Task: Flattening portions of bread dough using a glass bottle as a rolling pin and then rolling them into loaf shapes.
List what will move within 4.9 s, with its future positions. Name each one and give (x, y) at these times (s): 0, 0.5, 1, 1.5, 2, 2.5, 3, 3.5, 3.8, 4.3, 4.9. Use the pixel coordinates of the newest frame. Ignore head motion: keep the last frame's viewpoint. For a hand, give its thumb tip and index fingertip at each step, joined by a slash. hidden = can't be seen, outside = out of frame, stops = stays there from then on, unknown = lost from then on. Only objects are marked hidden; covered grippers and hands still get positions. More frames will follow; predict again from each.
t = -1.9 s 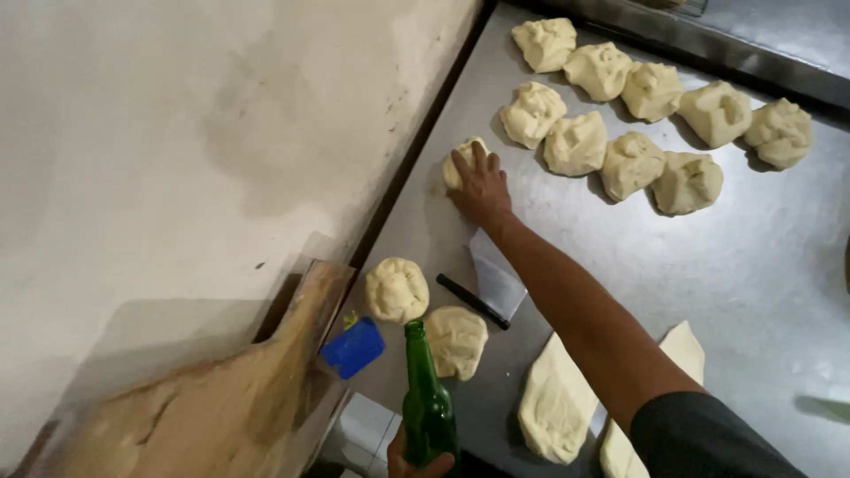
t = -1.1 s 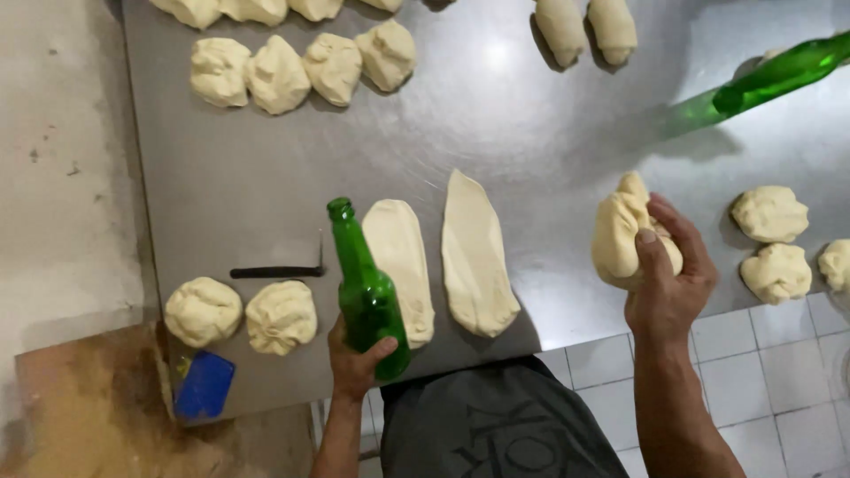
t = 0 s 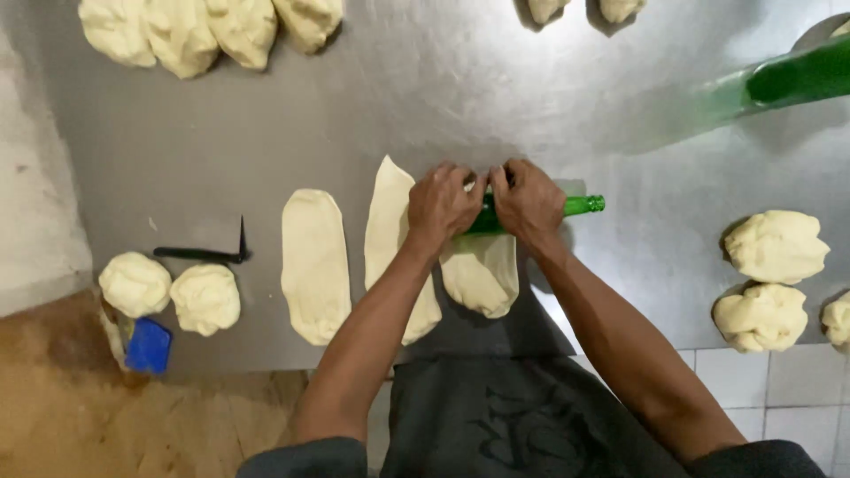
green glass bottle: (518, 211) (496, 132) (526, 294) (552, 404) (488, 183) (437, 90) (322, 218) (334, 287) (463, 331) (650, 312) (602, 199)
bread dough portion: (479, 259) (469, 231) (487, 251) (494, 273) (491, 268) (474, 253) stops
bread dough portion: (308, 19) (308, 19) (308, 19) (308, 19) (308, 19) (308, 19) (302, 34) (533, 185) (659, 282) (587, 276) (558, 255)
left hand: (478, 181)/(465, 178) (476, 146)/(460, 134) (500, 257)/(467, 217) (508, 404)/(492, 372) (484, 227)/(465, 166) (458, 157)/(439, 119) (378, 259)/(367, 238) (383, 317)/(371, 294) (477, 355)/(455, 321) (597, 326)/(608, 289) (562, 203)/(545, 191)
right hand: (497, 177)/(503, 182) (491, 143)/(488, 132) (510, 278)/(517, 253) (526, 407)/(516, 350) (493, 175)/(487, 162) outside (319, 72)/(285, 25) (575, 170)/(527, 145) (626, 299)/(654, 265) (613, 307)/(615, 282) (588, 193)/(585, 191)

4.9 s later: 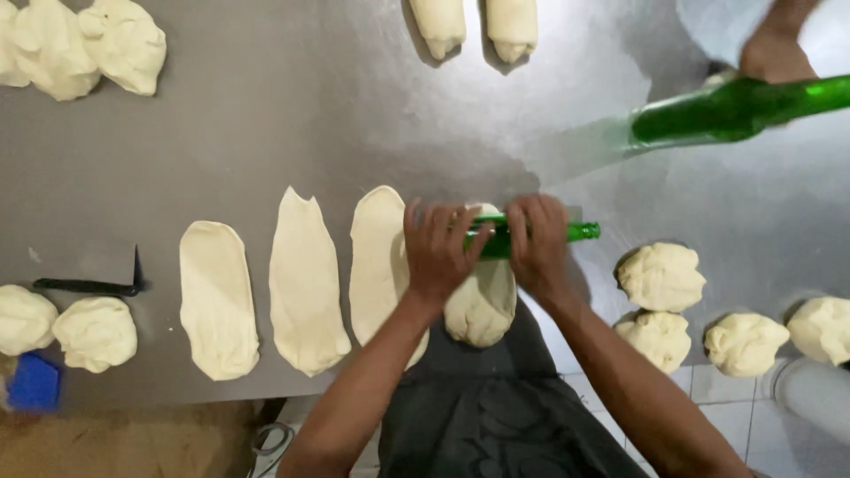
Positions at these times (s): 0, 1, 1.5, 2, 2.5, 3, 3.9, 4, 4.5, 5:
green glass bottle: (511, 235) (548, 335) (551, 365) (585, 170) (405, 25) (295, 79) stops
bread dough portion: (479, 281) (500, 238) (504, 262) (517, 290) (458, 254) (508, 274) (512, 243) (511, 242) (509, 225) (504, 221)
left hand: (485, 227)/(470, 212) (516, 327)/(492, 286) (509, 376)/(510, 350) (548, 206)/(536, 144) (430, 113)/(384, 61) (402, 147)/(333, 115) (526, 308)/(509, 299) (524, 301)/(505, 296) (514, 269)/(500, 234) (507, 247)/(500, 218)
right hand: (512, 216)/(510, 213) (524, 347)/(535, 312) (532, 375)/(533, 323) (572, 120)/(566, 120) (518, 141)/(518, 125) (507, 382)/(506, 343) (518, 303)/(519, 293) (521, 299)/(520, 296) (530, 262)/(534, 236) (526, 245)/(525, 221)

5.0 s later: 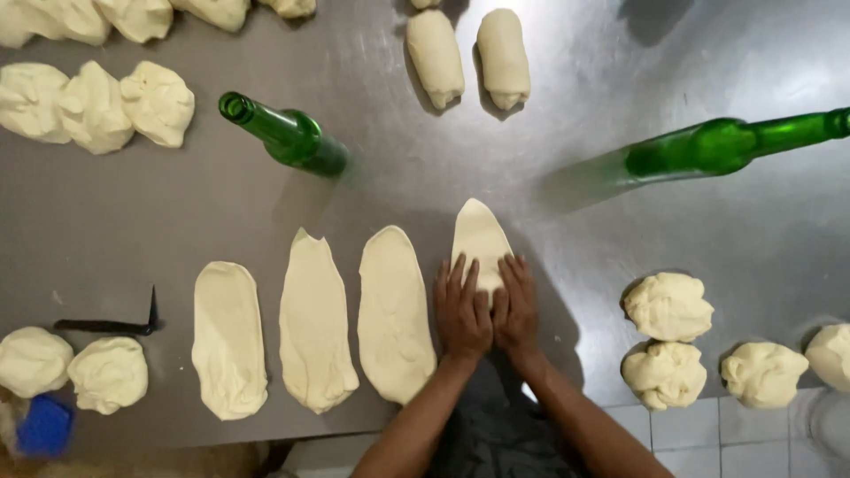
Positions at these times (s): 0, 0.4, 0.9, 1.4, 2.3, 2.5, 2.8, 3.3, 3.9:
bread dough portion: (394, 315) (394, 315) (394, 315) (394, 315) (394, 315) (390, 329) (396, 321) (385, 312) (370, 289)
bread dough portion: (481, 259) (470, 248) (466, 205) (455, 201) (563, 22) (565, 52) stops
left hand: (481, 284)/(475, 257) (449, 251)/(448, 229) (422, 184)/(435, 172) (429, 223)/(421, 193) (427, 410)/(405, 376) (407, 429)/(398, 381) (389, 395)/(387, 371) (404, 365)/(390, 342) (371, 303)/(368, 275)
right hand: (501, 281)/(500, 258) (505, 237)/(497, 220) (506, 171)/(485, 163) (454, 204)/(450, 161) (548, 28)/outside (457, 246)/(472, 201) (423, 401)/(407, 372) (401, 353)/(402, 342) (398, 299)/(399, 273)

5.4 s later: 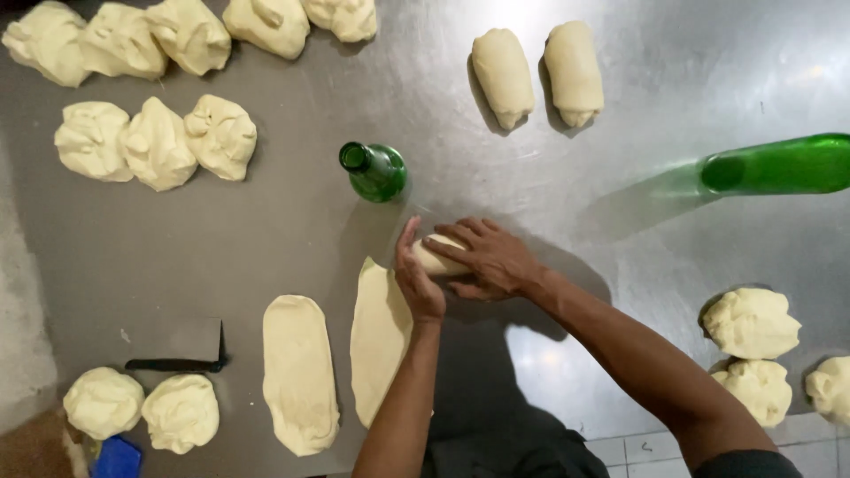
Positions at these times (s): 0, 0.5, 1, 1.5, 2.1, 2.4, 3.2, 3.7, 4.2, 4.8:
bread dough portion: (442, 255) (590, 134) (658, 46) stops
bread dough portion: (380, 339) (380, 339) (398, 348) (410, 327) (410, 317) (393, 338) (389, 287) (385, 257) (359, 270) (522, 194)
left hand: (412, 252)/(415, 221) (384, 363)/(373, 347) (419, 442)/(394, 401) (406, 419)/(400, 385) (414, 379)/(401, 363) (398, 416)/(383, 379) (359, 287)/(363, 266) (344, 261)/(352, 238) (310, 274)/(320, 232) (319, 391)/(305, 375)
right hand: (450, 281)/(428, 238) (590, 141)/(617, 103) (568, 183)/(610, 155) (429, 410)/(419, 390) (418, 370)/(418, 362) (409, 403)/(409, 373) (395, 271)/(389, 257) (385, 243)/(378, 228) (353, 296)/(337, 248) (513, 212)/(536, 173)

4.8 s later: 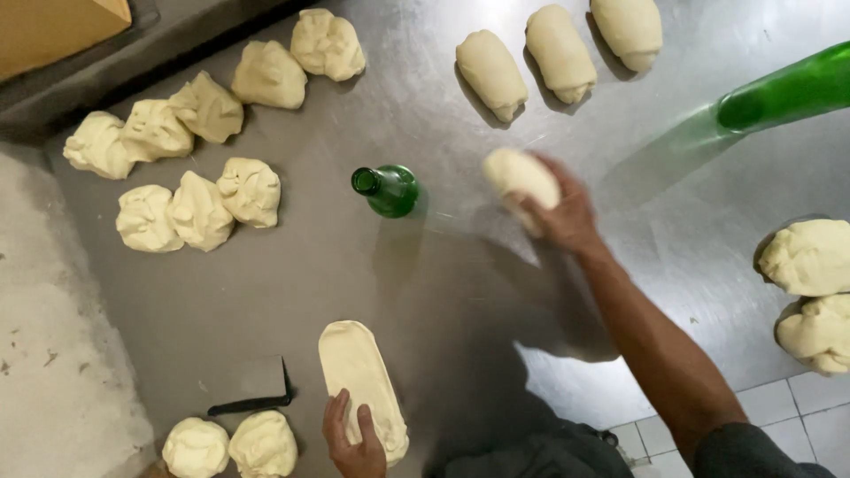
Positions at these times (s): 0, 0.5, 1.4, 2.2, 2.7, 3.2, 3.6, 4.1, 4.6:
green glass bottle: (389, 189) (389, 189) (389, 189) (389, 189) (389, 189) (389, 189) (389, 189) (389, 189) (419, 253)
bread dough portion: (523, 183) (669, 96) (657, 86) (657, 86) (657, 86) (657, 86) hidden hidden hidden
bread dough portion: (363, 392) (367, 381) (367, 365) (363, 347) (350, 322) (343, 311) (320, 318) (614, 69) (603, 67)
left hand: (364, 407)/(348, 393) (409, 462)/(374, 417) (383, 443)/(364, 410) (331, 352)/(328, 328) (323, 328)/(323, 308) (296, 319)/(317, 292) (299, 363)/(284, 333) (385, 288)/(331, 270) (453, 258)/(398, 231)
right hand: (516, 196)/(532, 157) (594, 158)/(651, 119) (385, 419)/(377, 391) (371, 332)/(364, 315) (351, 317)/(344, 301) (341, 295)/(333, 287) (328, 340)/(299, 310) (582, 85)/(620, 46) (427, 106)/(436, 62)

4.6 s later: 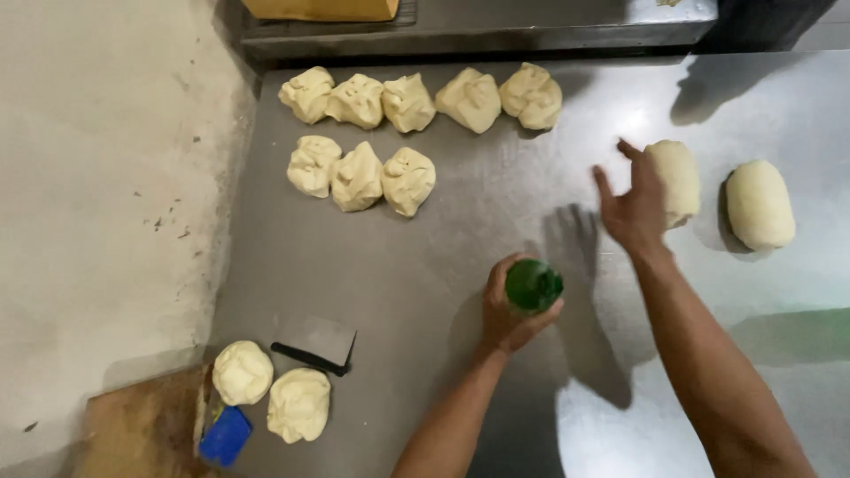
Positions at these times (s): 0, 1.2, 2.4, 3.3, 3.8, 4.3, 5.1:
green glass bottle: (533, 285) outside (436, 432) (451, 305) (449, 412) outside (490, 309)
bread dough portion: (408, 181) (477, 458) (422, 401) (422, 375) (429, 367) (431, 401) (446, 391)
left hand: (559, 303)/(524, 260) outside (420, 451)/(416, 416) (421, 299)/(408, 281) (422, 373)/(401, 333) outside (465, 258)/(452, 262)
right hand: (596, 174)/(620, 146) (487, 466)/(468, 449) (450, 432)/(443, 410) (436, 297)/(437, 284) (434, 405)/(441, 380) outside (479, 290)/(485, 292)

